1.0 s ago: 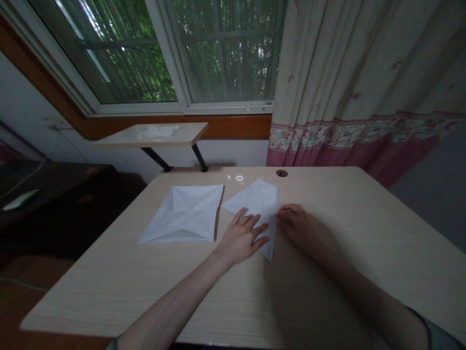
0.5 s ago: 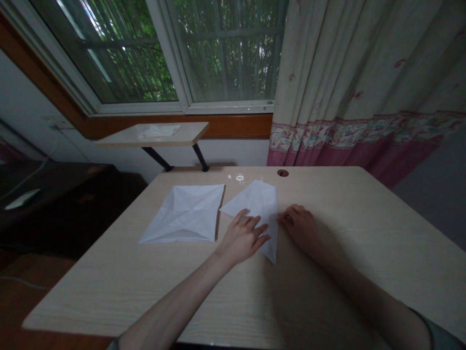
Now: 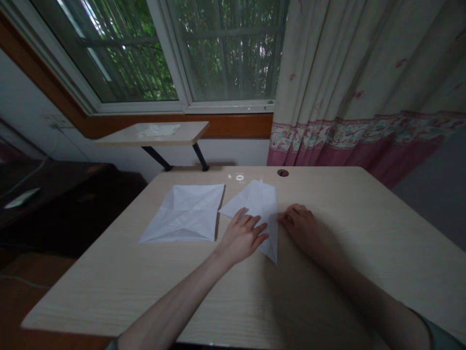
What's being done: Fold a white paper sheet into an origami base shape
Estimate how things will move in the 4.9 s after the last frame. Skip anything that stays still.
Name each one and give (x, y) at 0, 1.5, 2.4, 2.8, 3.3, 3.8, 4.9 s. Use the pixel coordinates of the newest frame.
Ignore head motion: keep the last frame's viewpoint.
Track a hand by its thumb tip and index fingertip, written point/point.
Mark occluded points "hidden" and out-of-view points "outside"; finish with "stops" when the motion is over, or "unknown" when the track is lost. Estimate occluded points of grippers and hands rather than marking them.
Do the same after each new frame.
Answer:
right hand: (284, 216)/(284, 221) (283, 228)/(282, 231) (276, 245)/(283, 248) (278, 252)/(283, 254) (279, 260)/(284, 260) (275, 243)/(282, 249) (283, 216)/(281, 226)

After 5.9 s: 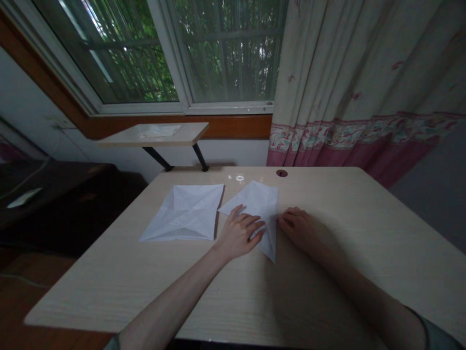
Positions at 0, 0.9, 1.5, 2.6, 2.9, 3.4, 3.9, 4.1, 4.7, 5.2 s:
left hand: (264, 232)/(267, 227) (272, 259)/(273, 240) (269, 242)/(268, 241) (247, 211)/(246, 214) (242, 208)/(242, 211) (257, 230)/(266, 223) (269, 240)/(277, 229) (269, 240)/(276, 227) (265, 233)/(269, 224) (261, 230)/(265, 222)
right hand: (281, 219)/(279, 225) (291, 211)/(282, 208) (287, 212)/(278, 214) (279, 215)/(281, 223) (283, 211)/(285, 220) (281, 212)/(283, 220) (283, 217)/(276, 212) (284, 219)/(273, 213) (282, 221)/(276, 217) (282, 224)/(274, 221)

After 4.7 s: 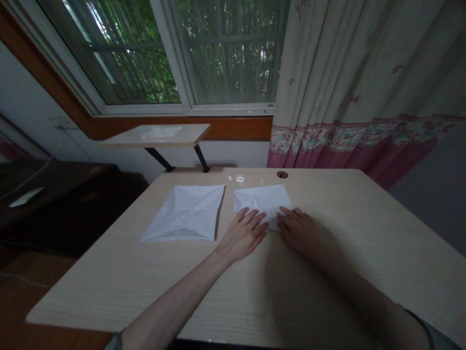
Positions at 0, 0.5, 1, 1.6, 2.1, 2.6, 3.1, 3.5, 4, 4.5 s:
white square paper sheet: (263, 206) (268, 209) (275, 216) (274, 217) (274, 216) (274, 218) stops
left hand: (266, 235)/(270, 225) (261, 231)/(266, 223) (262, 232)/(267, 226) (266, 240)/(270, 238) (260, 229)/(256, 232) (257, 227)/(252, 227) (258, 225)/(252, 226) (258, 227)/(253, 228) (263, 237)/(253, 238) (264, 248)/(255, 246)
right hand: (283, 222)/(277, 218) (282, 225)/(275, 222) (282, 226)/(282, 232) (276, 222)/(279, 226) stops

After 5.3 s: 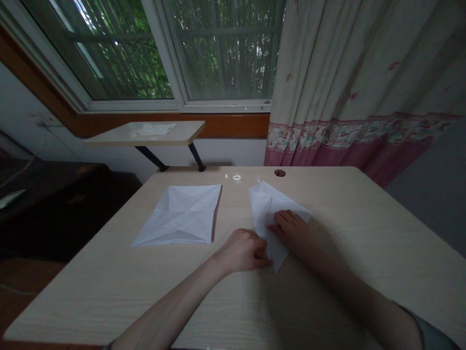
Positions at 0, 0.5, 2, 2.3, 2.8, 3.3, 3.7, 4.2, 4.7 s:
left hand: (268, 264)/(258, 259) (271, 272)/(258, 262) (268, 244)/(265, 241) (266, 239)/(261, 239) (267, 246)/(262, 232) (267, 245)/(266, 225) (267, 244)/(268, 223) (268, 252)/(264, 218) (269, 254)/(259, 213)
right hand: (276, 222)/(277, 227) (275, 222)/(276, 227) (278, 223)/(273, 222) (278, 222)/(273, 222) (278, 221)/(273, 220) (288, 212)/(286, 204) (293, 207)/(297, 202) (296, 203)/(293, 202) (281, 217)/(292, 191)

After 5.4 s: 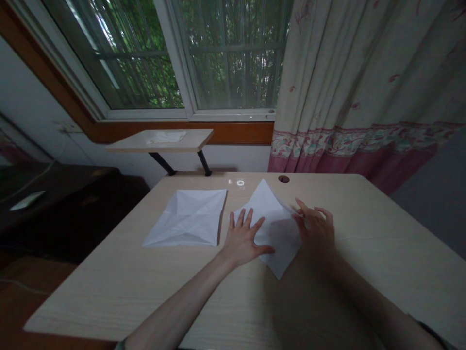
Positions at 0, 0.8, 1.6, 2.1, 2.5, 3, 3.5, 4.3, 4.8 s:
white square paper sheet: (269, 225) (268, 231) (265, 237) (263, 236) (263, 234) (265, 232) (269, 229) (268, 230) (268, 233)
right hand: (297, 214)/(294, 200) (322, 224)/(298, 212) (283, 232)/(271, 221) (273, 243)/(264, 233) (275, 240)/(265, 234) (278, 234)/(273, 228) (281, 232)/(275, 223) (278, 237)/(270, 221) (276, 238)/(269, 221)

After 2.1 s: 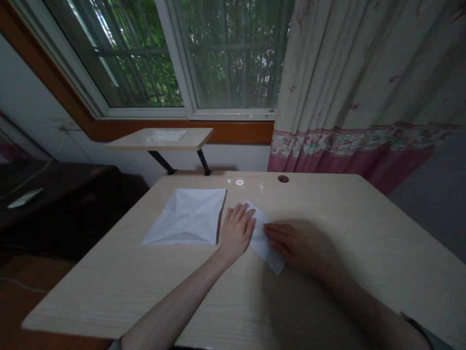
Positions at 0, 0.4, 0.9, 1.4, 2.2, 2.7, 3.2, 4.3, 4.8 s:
white square paper sheet: (261, 235) (262, 234) (264, 231) (268, 228) (267, 230) (267, 232) stops
left hand: (253, 220)/(255, 212) (254, 221)/(254, 214) (254, 223)/(254, 213) (254, 226)/(256, 212) (263, 238)/(266, 221) (260, 238)/(266, 221) (267, 237)/(266, 219) (257, 235)/(255, 216) (268, 254)/(266, 225)
right hand: (272, 243)/(263, 232) (273, 239)/(264, 234) (277, 233)/(272, 227) (280, 231)/(274, 223) (277, 236)/(269, 220) (275, 237)/(268, 220) (272, 237)/(268, 219) (277, 237)/(272, 217) (277, 236)/(273, 215)

